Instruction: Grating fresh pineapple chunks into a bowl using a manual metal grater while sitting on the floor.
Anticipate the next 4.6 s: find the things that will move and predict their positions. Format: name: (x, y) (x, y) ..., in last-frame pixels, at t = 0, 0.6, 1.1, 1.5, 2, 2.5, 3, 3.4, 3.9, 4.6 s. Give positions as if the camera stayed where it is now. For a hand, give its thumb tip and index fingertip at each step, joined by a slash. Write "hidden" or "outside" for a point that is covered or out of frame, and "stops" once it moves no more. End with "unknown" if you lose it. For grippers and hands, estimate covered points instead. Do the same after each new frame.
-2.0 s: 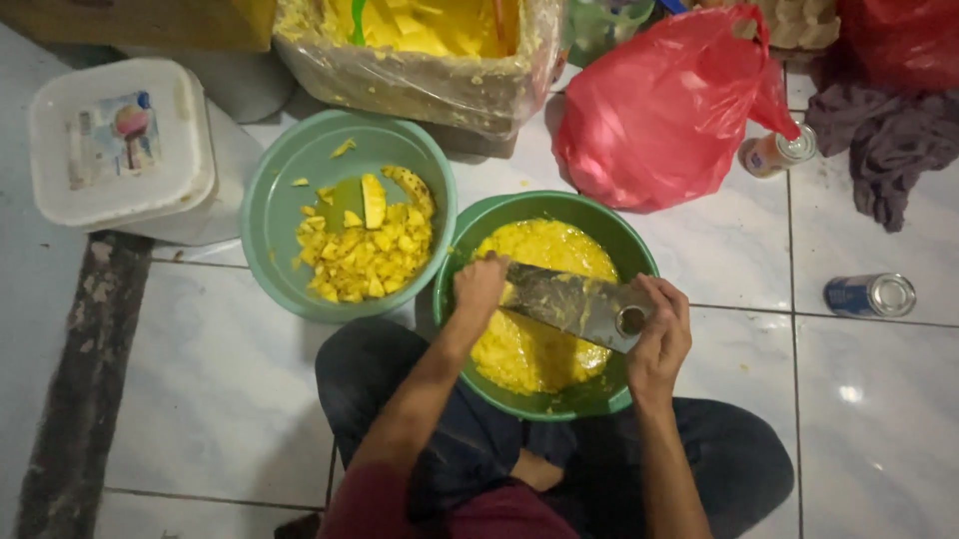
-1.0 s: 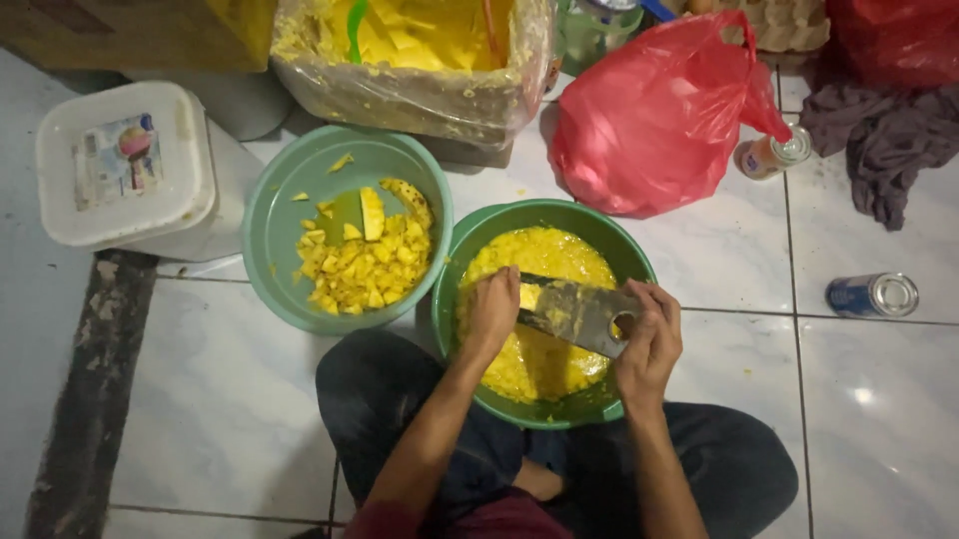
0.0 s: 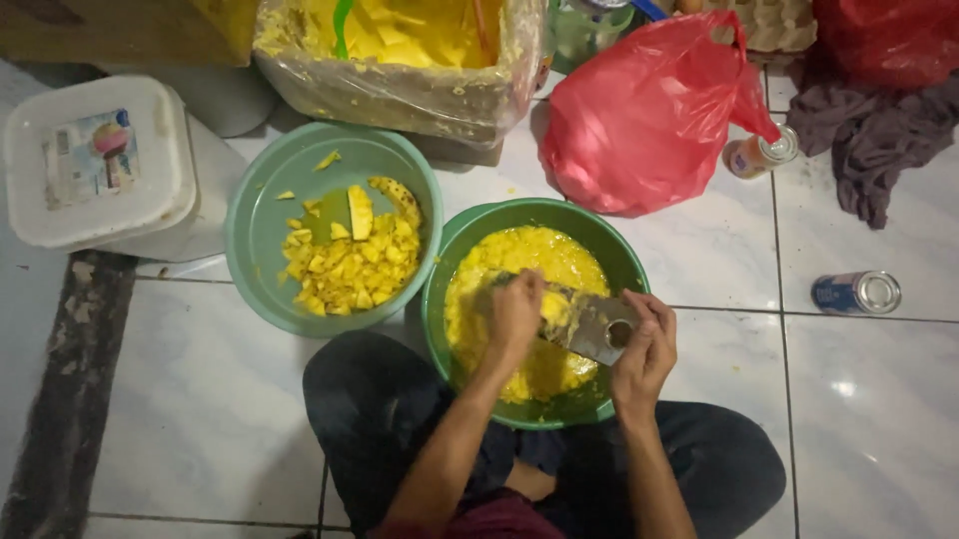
yellow pineapple chunk: (550, 305) (511, 294) (533, 300) (506, 289) (523, 289) (531, 291) (498, 286) (545, 345) (481, 307) (498, 284)
left hand: (543, 279)/(542, 292) (511, 287)/(511, 283) (535, 291)/(536, 286) (503, 283)/(503, 277) (523, 291)/(520, 276) (532, 290)/(529, 278) (492, 279)/(491, 268) (534, 350)/(546, 325) (482, 307)/(478, 296) (495, 278)/(486, 264)

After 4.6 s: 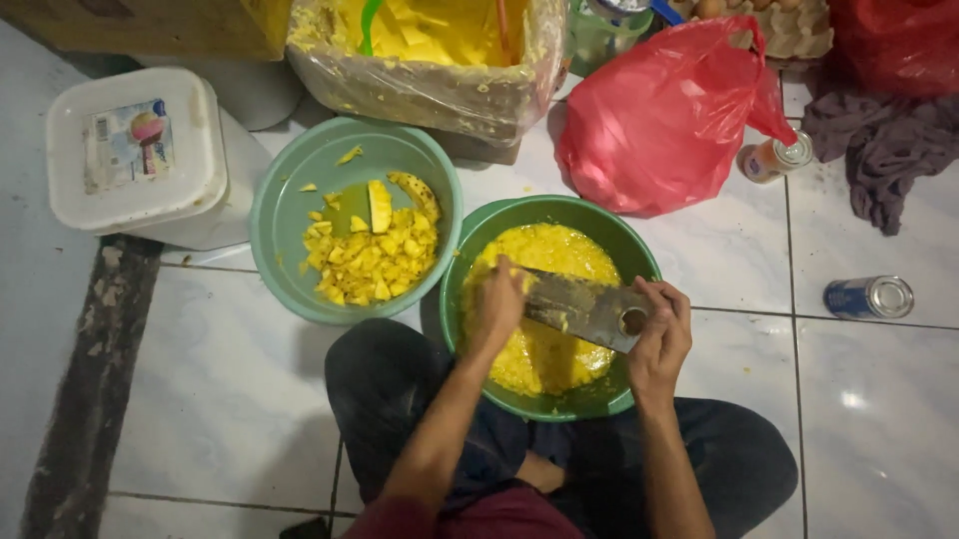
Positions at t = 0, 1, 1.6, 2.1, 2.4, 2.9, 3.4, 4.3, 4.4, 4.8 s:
yellow pineapple chunk: (518, 280) (534, 289) (510, 288) (507, 298) (557, 323) (597, 285) (581, 308) (520, 293) (542, 289) (523, 286)
left hand: (516, 273)/(507, 260) (536, 283)/(530, 278) (508, 285)/(502, 265) (505, 299)/(503, 284) (560, 325)/(542, 295) (604, 289)/(599, 275) (587, 308)/(583, 296) (502, 259)/(515, 280) (541, 282)/(538, 272) (518, 283)/(516, 273)
right hand: (666, 307)/(637, 277) (665, 310)/(640, 276) (672, 312)/(647, 279) (668, 303)/(642, 270) stops

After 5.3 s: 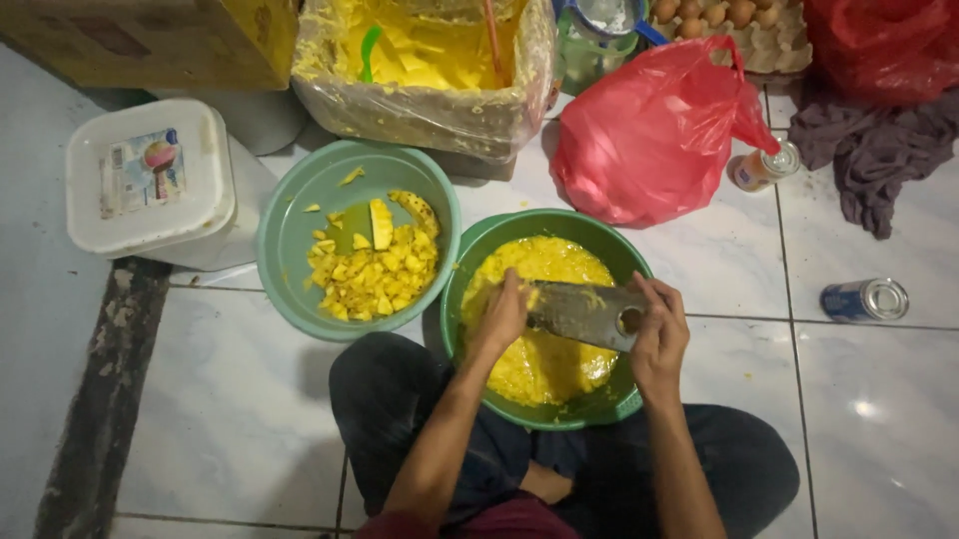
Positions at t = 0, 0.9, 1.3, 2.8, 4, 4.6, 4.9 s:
yellow pineapple chunk: (527, 296) (540, 306) (541, 304) (524, 303) (549, 297) (552, 298) (558, 294)
left hand: (519, 294)/(515, 273) (531, 303)/(530, 300) (533, 298)/(540, 295) (521, 295)/(516, 291) (542, 303)/(547, 283) (547, 303)/(556, 287) (557, 299)/(565, 285)
right hand: (657, 308)/(633, 273) (648, 307)/(634, 272) (642, 311)/(636, 271) (631, 308)/(622, 266) (634, 304)/(624, 262) stops

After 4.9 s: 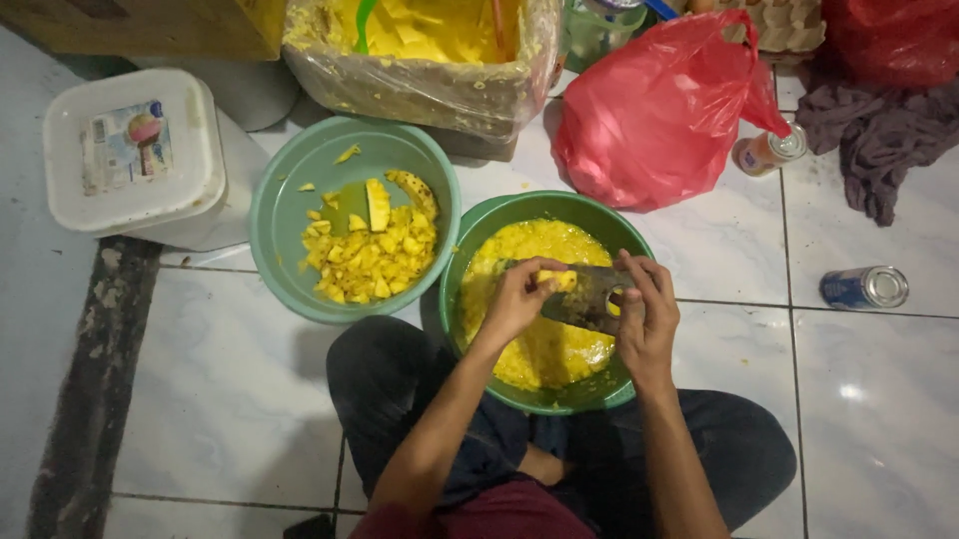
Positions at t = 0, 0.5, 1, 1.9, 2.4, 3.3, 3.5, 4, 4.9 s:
yellow pineapple chunk: (557, 280) (557, 275) (538, 281) (523, 276) (543, 279) (532, 277) (560, 282) (508, 282) (545, 286)
left hand: (556, 285)/(565, 270) (548, 262)/(554, 259) (542, 285)/(531, 262) (512, 265)/(517, 260) (557, 278)/(544, 262) (542, 275)/(527, 265) (578, 284)/(562, 279) (512, 274)/(490, 268) (554, 283)/(539, 281)

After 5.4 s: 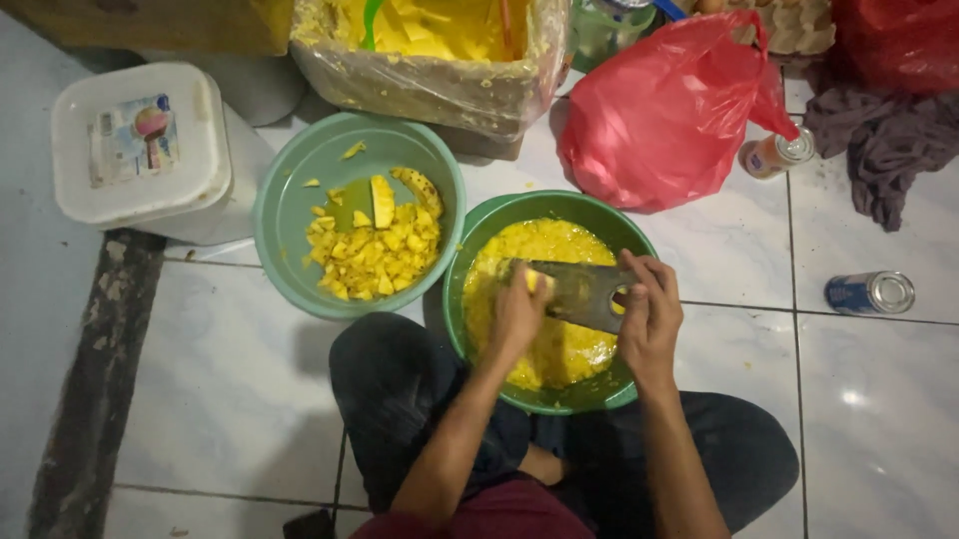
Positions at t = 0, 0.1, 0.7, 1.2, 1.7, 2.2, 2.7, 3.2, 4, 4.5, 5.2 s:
yellow pineapple chunk: (536, 281) (513, 274) (576, 296) (529, 289) (544, 304) (505, 276) (522, 272) (520, 281) (514, 277) (533, 288) (537, 289)
left hand: (548, 277)/(528, 264) (512, 266)/(500, 258) (581, 288)/(565, 277) (539, 288)/(516, 275) (559, 307)/(534, 292) (498, 274)/(485, 270) (514, 267)/(498, 258) (512, 273)/(503, 269) (512, 272)/(494, 259) (525, 275)/(515, 265) (543, 286)/(528, 275)

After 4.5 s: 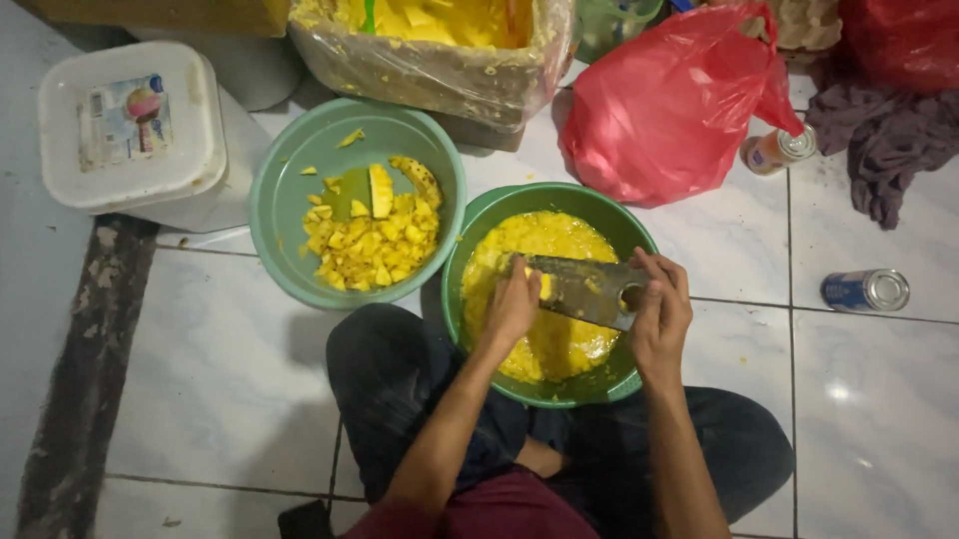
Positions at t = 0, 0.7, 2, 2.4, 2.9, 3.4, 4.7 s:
yellow pineapple chunk: (538, 283) (542, 284) (522, 281) (524, 277) (506, 252) (531, 295) (538, 279)
left hand: (531, 270)/(520, 260) (549, 281)/(533, 269) (521, 271)/(511, 266) (523, 267)/(513, 262) (496, 240)/(497, 249) (523, 285)/(519, 291) (524, 262)/(518, 255)

